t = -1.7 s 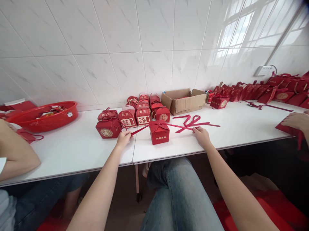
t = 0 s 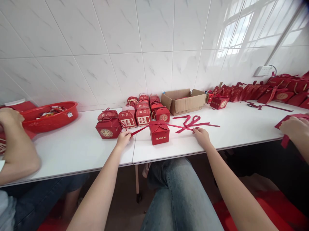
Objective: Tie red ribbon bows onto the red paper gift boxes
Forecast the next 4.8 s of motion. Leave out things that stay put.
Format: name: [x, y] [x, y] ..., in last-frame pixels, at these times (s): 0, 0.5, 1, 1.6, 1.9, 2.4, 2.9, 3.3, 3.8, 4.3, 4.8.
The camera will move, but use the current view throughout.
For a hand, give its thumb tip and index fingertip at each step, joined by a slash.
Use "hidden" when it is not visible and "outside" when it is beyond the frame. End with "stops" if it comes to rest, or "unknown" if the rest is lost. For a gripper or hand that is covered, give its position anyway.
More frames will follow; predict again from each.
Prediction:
red gift box with gold lettering: [160, 134] [160, 134] [160, 134] [159, 134] [162, 138] stops
red satin ribbon: [159, 124] [159, 124] [159, 124] [159, 124] [161, 127] [161, 129] [161, 129] [161, 129] [161, 130] [162, 129] [168, 125]
left hand: [131, 135]/[132, 137] [129, 134]/[130, 137] [129, 135]/[130, 137] [158, 128]/[156, 119] [159, 133]/[159, 124] [158, 131]/[158, 124] [154, 127]/[152, 131] [155, 129]/[154, 132] [154, 130]/[152, 135] [153, 131]/[150, 130] [165, 125]/[167, 125]
right hand: [194, 128]/[193, 133] [194, 128]/[194, 133] [195, 127]/[195, 132] [163, 122]/[161, 117] [163, 130]/[160, 125] [164, 131]/[163, 124] [164, 129]/[172, 135] [165, 129]/[172, 133] [166, 130]/[173, 135] [175, 125]/[172, 128] [172, 126]/[174, 129]

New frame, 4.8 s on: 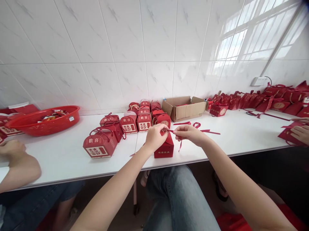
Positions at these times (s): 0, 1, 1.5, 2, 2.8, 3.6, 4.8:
left hand: [167, 132]/[169, 132] [163, 128]/[164, 126] [161, 128]/[160, 122] [158, 136]/[154, 141] [164, 124]/[170, 124] [163, 128]/[163, 129] [163, 135]/[162, 133]
right hand: [174, 133]/[176, 136] [171, 131]/[171, 134] [165, 132]/[168, 136] [165, 132]/[164, 133] [162, 137]/[166, 139] [162, 134]/[166, 138] [165, 134]/[165, 133]

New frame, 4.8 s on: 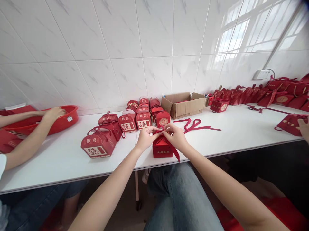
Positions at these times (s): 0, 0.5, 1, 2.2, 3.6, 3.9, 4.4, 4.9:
left hand: [163, 133]/[161, 131] [161, 133]/[161, 132] [161, 132]/[160, 130] [159, 136]/[162, 135] [157, 136]/[158, 136] [158, 135]/[157, 137] [163, 134]/[163, 136] [160, 132]/[158, 136]
right hand: [164, 132]/[164, 131] [165, 133]/[161, 135] [161, 134]/[162, 138] [168, 135]/[165, 129] [163, 133]/[165, 134] [166, 134]/[164, 132] [168, 135]/[162, 137] [173, 138]/[161, 142]

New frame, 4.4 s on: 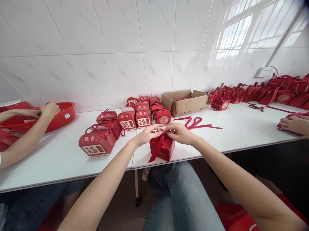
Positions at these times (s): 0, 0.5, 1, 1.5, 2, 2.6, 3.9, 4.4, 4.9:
left hand: [164, 133]/[164, 135] [161, 130]/[158, 135] [164, 131]/[155, 136] [166, 137]/[160, 141] [166, 136]/[153, 140] [166, 136]/[153, 141] [165, 134]/[155, 139] [161, 129]/[164, 133] [162, 128]/[162, 133]
right hand: [170, 133]/[163, 135] [174, 136]/[162, 141] [170, 132]/[168, 130] [170, 132]/[173, 130] [172, 130]/[174, 128] [173, 140]/[175, 138] [174, 135]/[170, 126] [170, 136]/[167, 132] [171, 134]/[166, 134]

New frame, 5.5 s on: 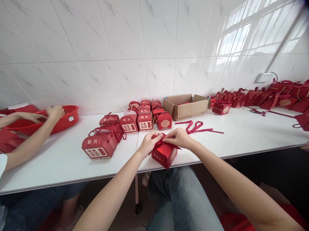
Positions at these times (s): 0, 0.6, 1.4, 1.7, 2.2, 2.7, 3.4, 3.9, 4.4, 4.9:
red gift box with gold lettering: [165, 153] [165, 154] [166, 150] [193, 147] [254, 115] stops
red satin ribbon: [162, 141] [162, 142] [163, 140] [190, 136] [255, 108] stops
red satin ribbon: [195, 132] [195, 132] [195, 132] [195, 132] [195, 132] [195, 132] [199, 137] [184, 152] [191, 178] [227, 205]
red double-happiness gift box with cord handles: [99, 145] [99, 145] [99, 145] [99, 145] [99, 145] [99, 145] [99, 145] [99, 145] [101, 152] [165, 141]
left hand: [164, 135]/[158, 139] [164, 135]/[155, 140] [146, 150]/[145, 146] [145, 150]/[144, 146] [146, 149]/[145, 146] [146, 149]/[145, 146] [146, 149]/[145, 145] [132, 146]/[128, 142] [110, 153]/[76, 146] [161, 160]/[152, 145]
right hand: [164, 140]/[164, 142] [165, 143]/[165, 145] [160, 163]/[177, 139] [190, 154]/[202, 137] [218, 144]/[230, 143] [217, 143]/[229, 143] [196, 142]/[200, 133] [187, 164]/[183, 162] [202, 197]/[197, 199] [226, 179]/[222, 191]

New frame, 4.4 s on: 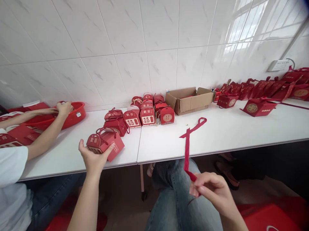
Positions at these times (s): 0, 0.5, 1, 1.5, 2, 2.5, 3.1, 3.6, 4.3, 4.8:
red satin ribbon: [187, 167] [215, 189] [189, 190] [189, 198] [197, 202] [198, 199] [189, 200] [189, 200] [186, 207] [186, 205]
red double-happiness gift box with cord handles: [105, 144] [166, 134] [167, 134] [167, 134] [167, 133] [166, 133] [167, 134] [166, 134] [167, 134] [168, 131]
left hand: [114, 145]/[83, 139] [161, 152]/[153, 138] [168, 173]/[174, 170] [178, 188]/[177, 192] [174, 131]/[172, 124] [159, 111]/[158, 115] [159, 119]/[158, 118] [154, 124]/[159, 126] [158, 128]/[160, 126] [162, 133]/[159, 123]
right hand: [199, 185]/[195, 187] [223, 168]/[219, 180] [183, 176]/[186, 189] [178, 194]/[179, 200] [180, 187]/[184, 199] [182, 180]/[184, 192] [173, 174]/[172, 182] [174, 174]/[170, 178] stops

